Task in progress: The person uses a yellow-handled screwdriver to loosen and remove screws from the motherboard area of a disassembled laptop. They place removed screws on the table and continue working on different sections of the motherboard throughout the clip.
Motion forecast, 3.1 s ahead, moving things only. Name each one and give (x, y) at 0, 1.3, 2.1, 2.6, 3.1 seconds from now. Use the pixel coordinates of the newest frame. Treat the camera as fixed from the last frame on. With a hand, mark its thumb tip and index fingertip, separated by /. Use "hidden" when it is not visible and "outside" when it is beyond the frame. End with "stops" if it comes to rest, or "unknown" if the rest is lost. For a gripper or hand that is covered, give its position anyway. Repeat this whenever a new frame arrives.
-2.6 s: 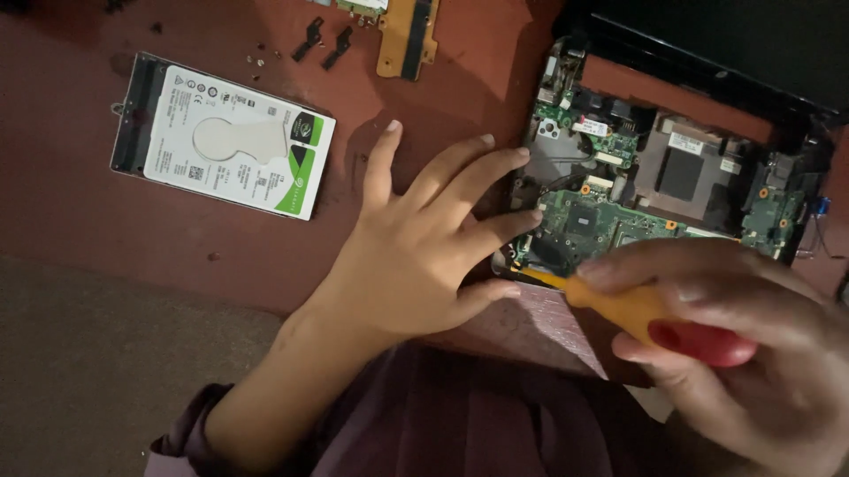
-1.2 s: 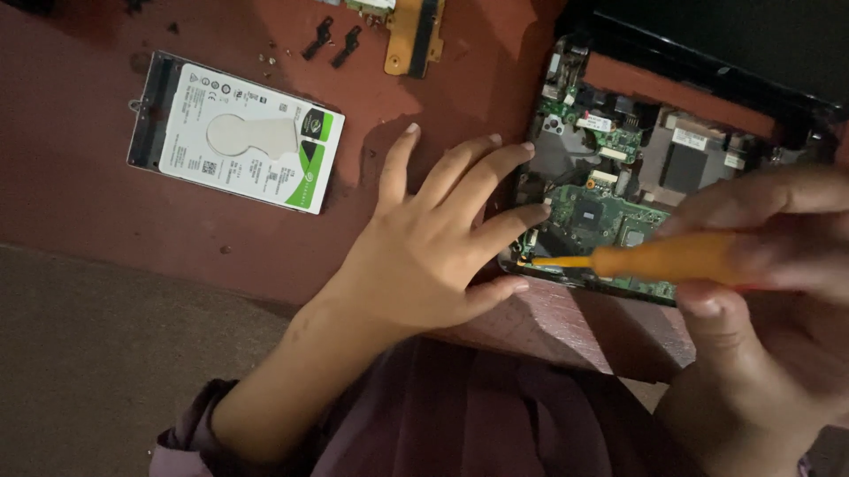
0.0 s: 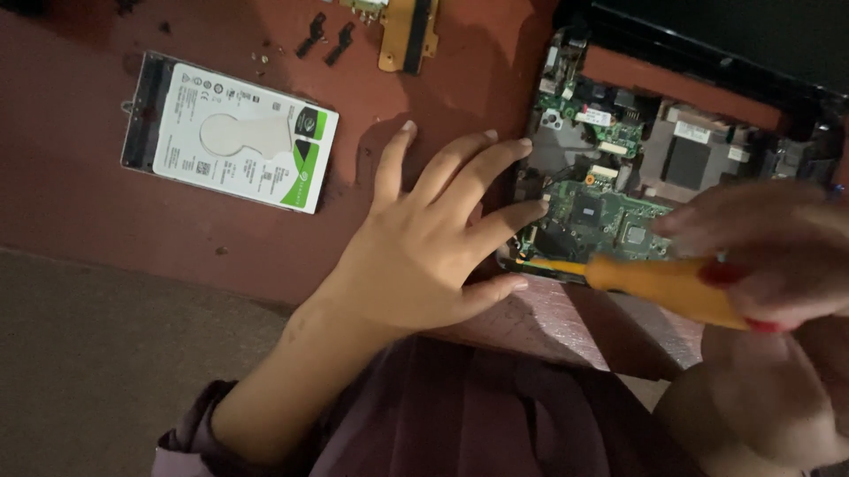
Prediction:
yellow screwdriver with red cap: (653, 284) (653, 271) (730, 261) (765, 281) (788, 295)
left hand: (528, 281)/(529, 213) (525, 283)/(528, 212) (530, 246)/(525, 251) (524, 218)/(507, 271) (497, 241)/(503, 255)
right hand: (733, 352)/(739, 297) (731, 316)/(754, 289) (837, 297)/(757, 245) unknown

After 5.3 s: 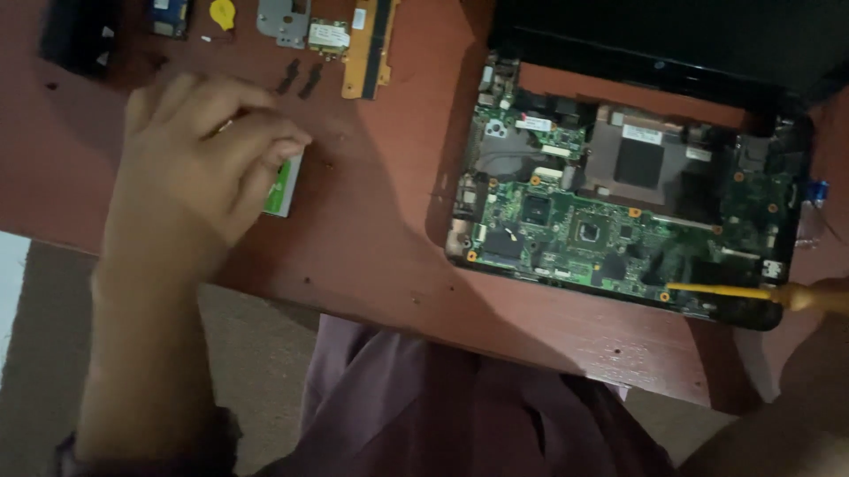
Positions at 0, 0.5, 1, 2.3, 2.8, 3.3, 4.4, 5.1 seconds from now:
yellow screwdriver with red cap: (793, 297) (707, 201) (598, 156) (685, 190) (706, 185) (617, 148) (578, 138) (565, 114)
left hand: (282, 140)/(293, 140) (461, 311)/(488, 218) (477, 324)/(484, 226) (481, 325)/(484, 228) (484, 320)/(485, 224) (480, 321)/(479, 228) (478, 318)/(481, 225) (466, 279)/(459, 198)
right hand: (771, 294)/(771, 293) (759, 177)/(672, 165) (647, 156)/(633, 124) (681, 205)/(675, 228) (706, 219)/(692, 226) (604, 157)/(598, 132) (656, 133)/(632, 118) (634, 104)/(632, 54)

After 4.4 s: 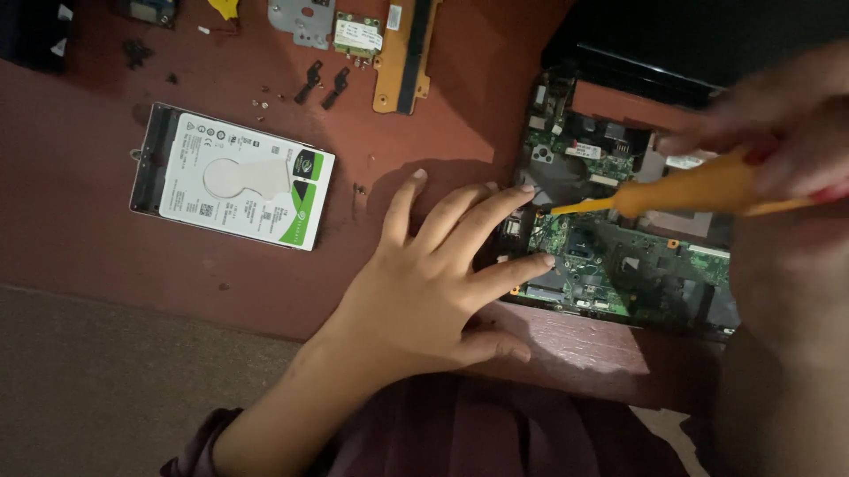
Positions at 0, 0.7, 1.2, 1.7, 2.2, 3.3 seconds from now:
yellow screwdriver with red cap: (690, 191) (690, 169) (694, 183) (713, 193) (698, 199) (707, 198)
left hand: (532, 355)/(541, 260) (539, 327)/(518, 230) (537, 325)/(532, 249) (535, 263)/(526, 271) (555, 288)/(536, 227) (554, 280)/(540, 236)
right hand: (808, 207)/(755, 175) (794, 176)/(785, 113) (788, 183)/(790, 134) (749, 201)/(801, 150) (768, 208)/(793, 159) (764, 215)/(815, 155)

